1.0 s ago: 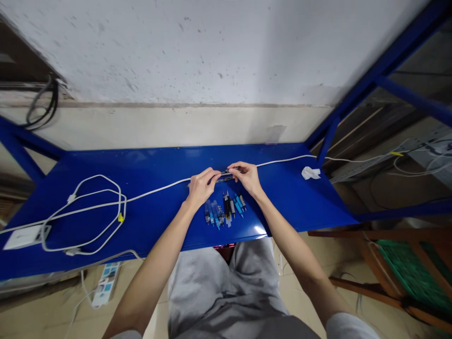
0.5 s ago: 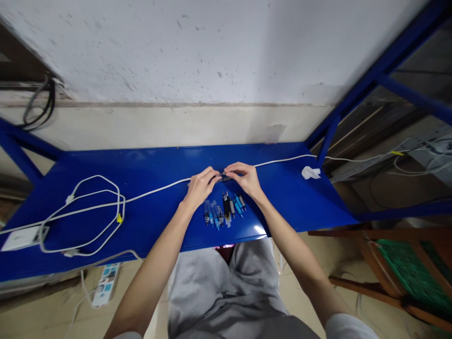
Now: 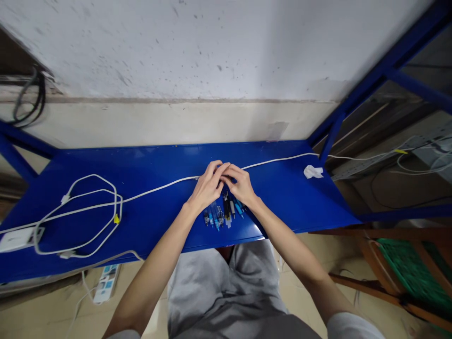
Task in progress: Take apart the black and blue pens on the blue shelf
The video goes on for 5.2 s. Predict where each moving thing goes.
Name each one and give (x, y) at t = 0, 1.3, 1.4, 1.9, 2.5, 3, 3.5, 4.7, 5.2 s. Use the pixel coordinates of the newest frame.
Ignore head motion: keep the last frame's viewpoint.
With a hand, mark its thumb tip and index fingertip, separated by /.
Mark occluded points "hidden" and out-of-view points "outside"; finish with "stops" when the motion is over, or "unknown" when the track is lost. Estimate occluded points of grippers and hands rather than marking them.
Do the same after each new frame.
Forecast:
left hand: (221, 180)/(230, 164) (221, 177)/(222, 175) (221, 177)/(221, 174) (221, 176)/(222, 171) (217, 173)/(218, 173) (216, 179)/(218, 178) (212, 185)/(212, 185) (201, 202)/(202, 202) (199, 201)/(197, 204)
right hand: (221, 175)/(217, 177) (225, 172)/(227, 179) (227, 169)/(230, 180) (230, 167)/(231, 174) (229, 169)/(229, 171) (230, 175)/(229, 174) (232, 181)/(230, 179) (232, 222)/(220, 185) (230, 223)/(222, 183)

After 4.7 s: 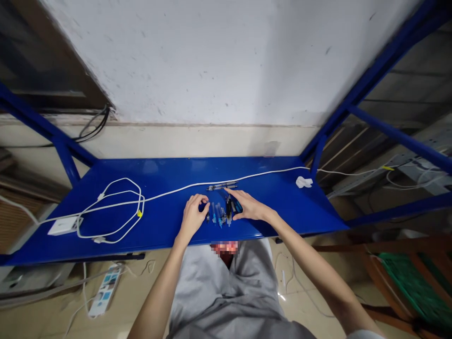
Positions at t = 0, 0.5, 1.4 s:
black pen: (230, 207) (230, 205) (226, 170)
right hand: (233, 221)/(224, 188) (231, 222)/(226, 187) (222, 181)/(235, 152)

